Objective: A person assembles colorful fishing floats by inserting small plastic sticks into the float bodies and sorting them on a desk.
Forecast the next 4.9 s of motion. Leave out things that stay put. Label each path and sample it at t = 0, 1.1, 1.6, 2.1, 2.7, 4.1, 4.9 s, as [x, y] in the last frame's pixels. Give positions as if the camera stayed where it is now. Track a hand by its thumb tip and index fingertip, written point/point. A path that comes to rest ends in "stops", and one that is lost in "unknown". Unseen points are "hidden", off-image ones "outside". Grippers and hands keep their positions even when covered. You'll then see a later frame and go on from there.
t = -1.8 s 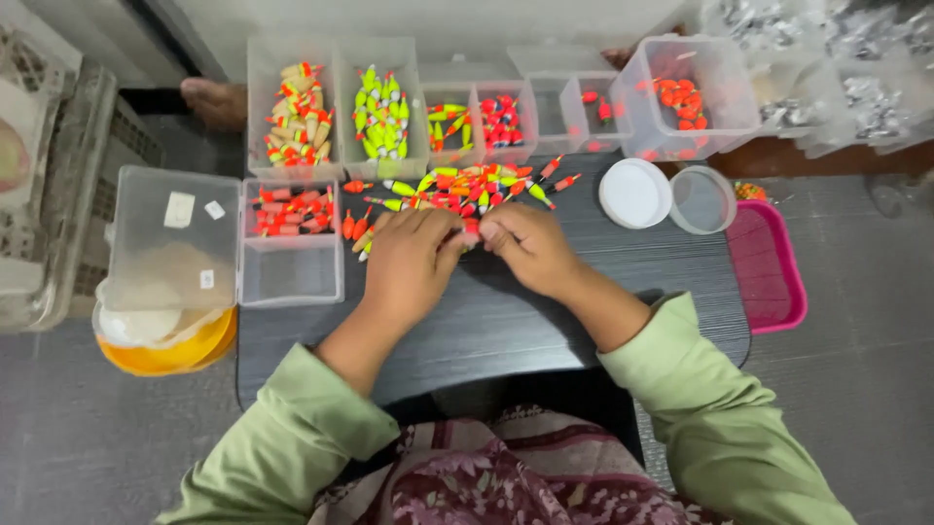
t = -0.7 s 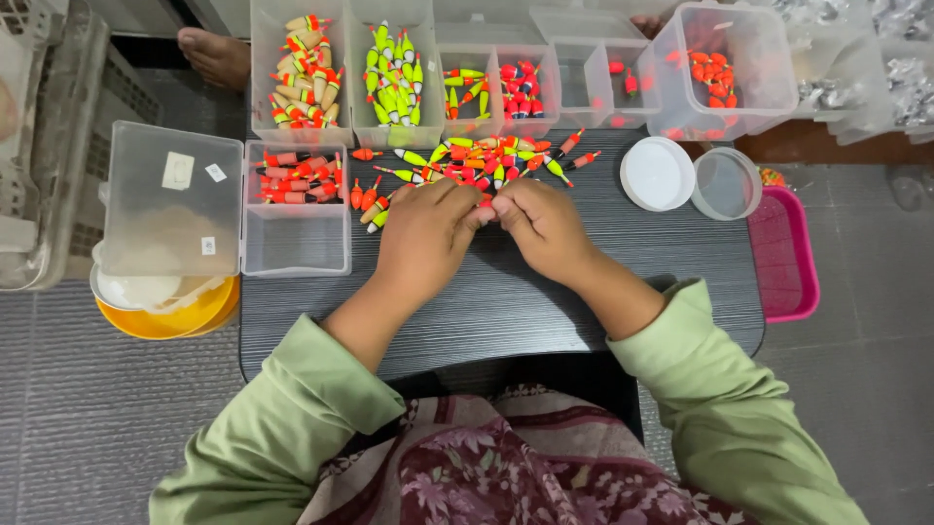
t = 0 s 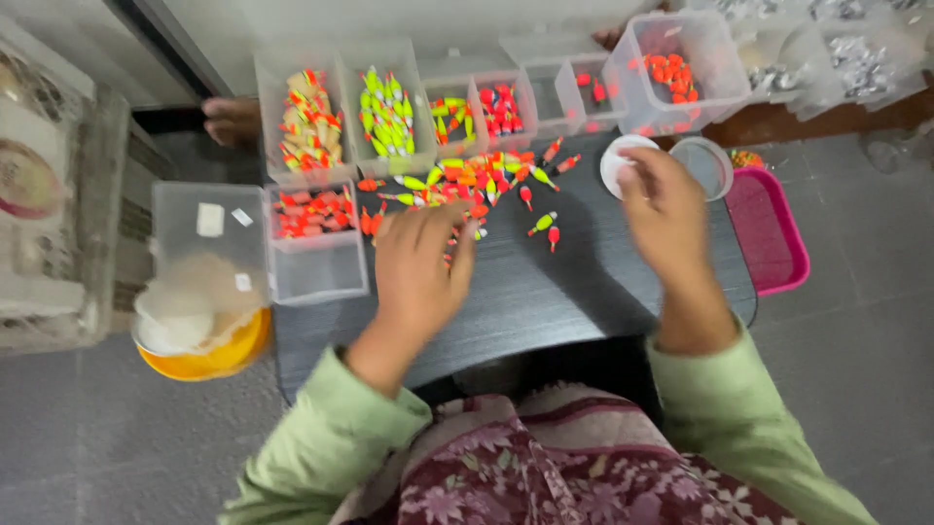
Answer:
left hand: [470, 225]/[469, 213] [297, 346]/[284, 346] [303, 343]/[290, 341] [284, 355]/[277, 348] [508, 249]/[491, 207] [499, 190]/[495, 192] [493, 188]/[487, 190]
right hand: [626, 171]/[621, 152] [745, 248]/[732, 242] [741, 249]/[728, 244] [674, 255]/[682, 222] [476, 253]/[463, 246] [511, 191]/[507, 176] [506, 199]/[506, 184]

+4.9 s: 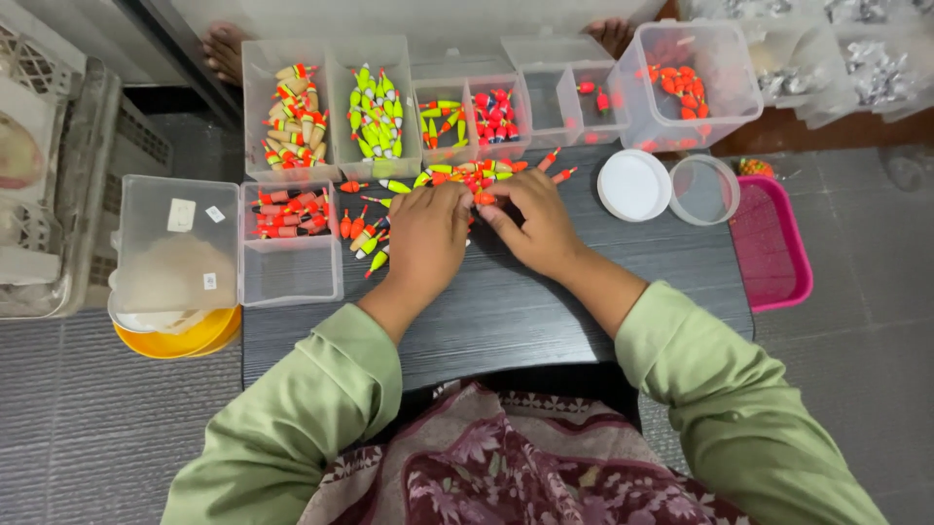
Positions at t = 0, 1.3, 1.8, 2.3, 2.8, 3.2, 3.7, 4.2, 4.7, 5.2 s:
orange fishing float: [485, 198] [486, 203] [626, 105] hidden hidden hidden hidden hidden hidden hidden
right hand: [484, 210]/[485, 194] [494, 202]/[491, 205] [622, 111]/[626, 133] [518, 189]/[524, 172] [493, 204]/[498, 187] [493, 201]/[494, 186] [490, 197]/[492, 183] [497, 193]/[497, 190] [495, 193]/[497, 194] [491, 201]/[493, 189]

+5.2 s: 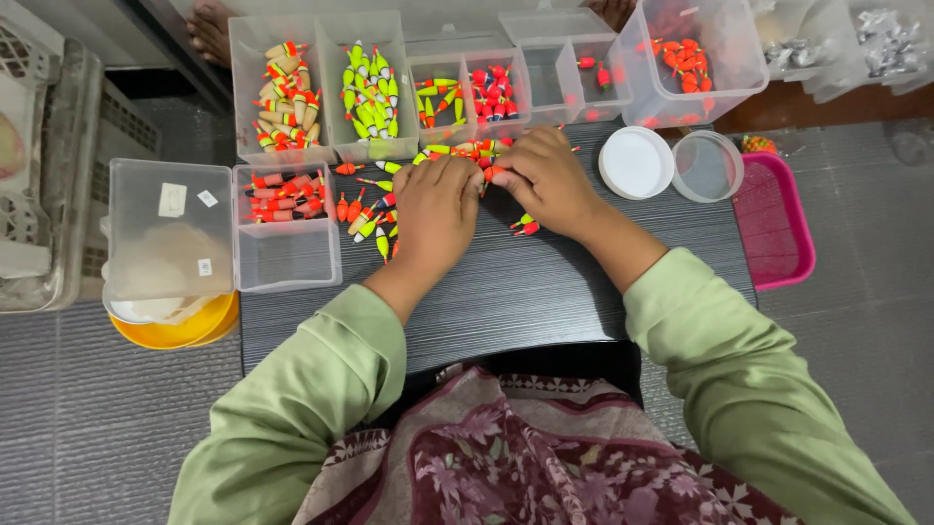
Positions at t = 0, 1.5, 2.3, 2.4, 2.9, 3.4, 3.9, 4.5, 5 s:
orange fishing float: hidden hidden [519, 164] [509, 173] [499, 181] stops
left hand: [480, 174]/[477, 180] [474, 177]/[479, 164] [484, 183]/[484, 171] [494, 187]/[487, 172] [480, 181]/[480, 176] [483, 180]/[479, 180] [483, 180]/[476, 179] [474, 176]/[475, 186] [484, 183]/[475, 183]
right hand: [492, 180]/[495, 168] [684, 71]/[706, 37] [511, 171]/[511, 158] [503, 178]/[501, 166] [496, 184]/[497, 173] [500, 180]/[500, 174] [499, 184]/[500, 174] [491, 187]/[494, 167] [492, 183]/[495, 180]

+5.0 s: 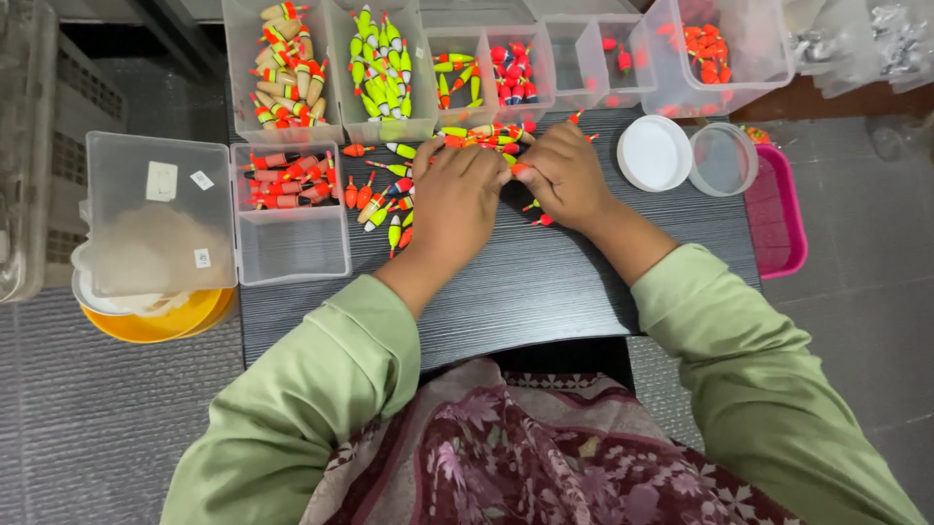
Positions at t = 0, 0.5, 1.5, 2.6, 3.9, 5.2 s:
left hand: [510, 174]/[500, 173] [507, 170]/[498, 171] [536, 210]/[545, 191] [545, 265]/[532, 240] [505, 175]/[513, 176] [502, 173]/[505, 186]
right hand: [518, 174]/[517, 170] [517, 176]/[518, 164] [694, 64]/[700, 51] [394, 179]/[405, 172] [527, 184]/[530, 161] [526, 176]/[527, 167]

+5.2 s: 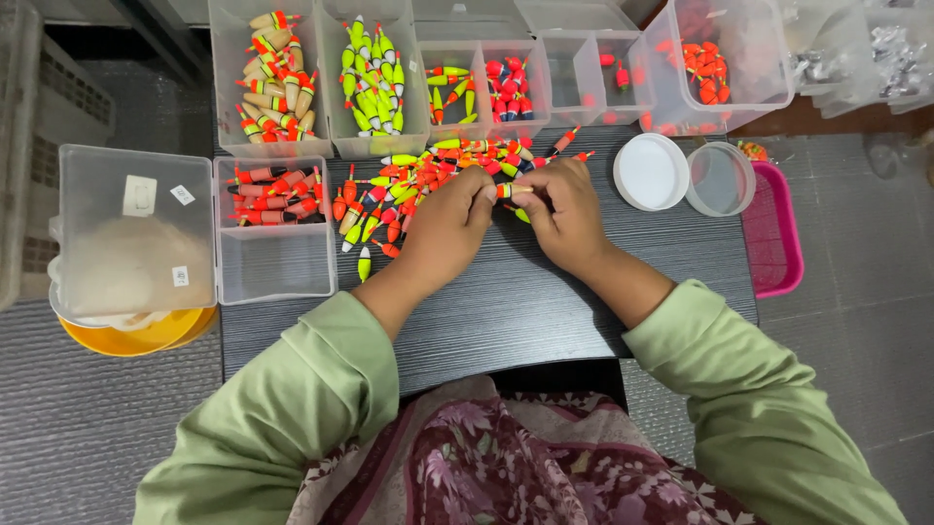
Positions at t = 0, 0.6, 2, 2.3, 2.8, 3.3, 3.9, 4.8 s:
left hand: [489, 189]/[493, 201] [492, 190]/[495, 203] [489, 187]/[494, 202] [497, 194]/[496, 207] [292, 106]/[311, 92] [510, 216]/[501, 182] [489, 192]/[490, 200] [482, 194]/[492, 199]
right hand: [514, 192]/[515, 182] [517, 194]/[520, 185] [516, 196]/[515, 186] [526, 191]/[520, 202] [511, 217]/[522, 197] [520, 202]/[521, 181] [516, 190]/[517, 178] [522, 187]/[520, 198]

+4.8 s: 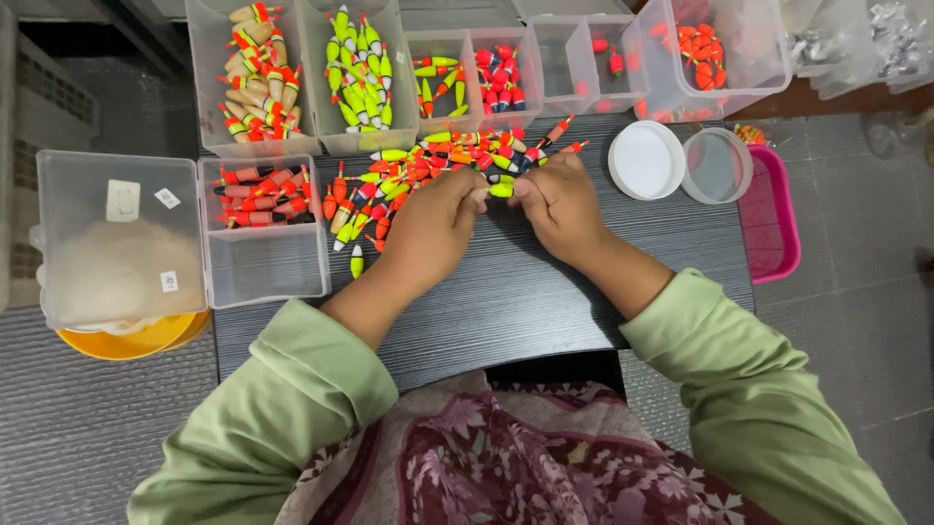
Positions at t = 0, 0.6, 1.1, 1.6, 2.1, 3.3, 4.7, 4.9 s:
slim yellow fishing float: hidden hidden hidden hidden [504, 181] [493, 194] stops
left hand: [476, 190]/[486, 195] [479, 192]/[491, 196] [472, 182]/[483, 189] [479, 187]/[484, 193] [448, 176]/[465, 180] [480, 191]/[484, 203] [480, 195]/[488, 204] [483, 200]/[489, 197]
right hand: [517, 182]/[514, 193] [521, 182]/[515, 185] [519, 177]/[517, 191] [521, 176]/[521, 201] [529, 172]/[511, 166] [495, 201]/[495, 181] [507, 192]/[511, 203] [506, 192]/[508, 205]

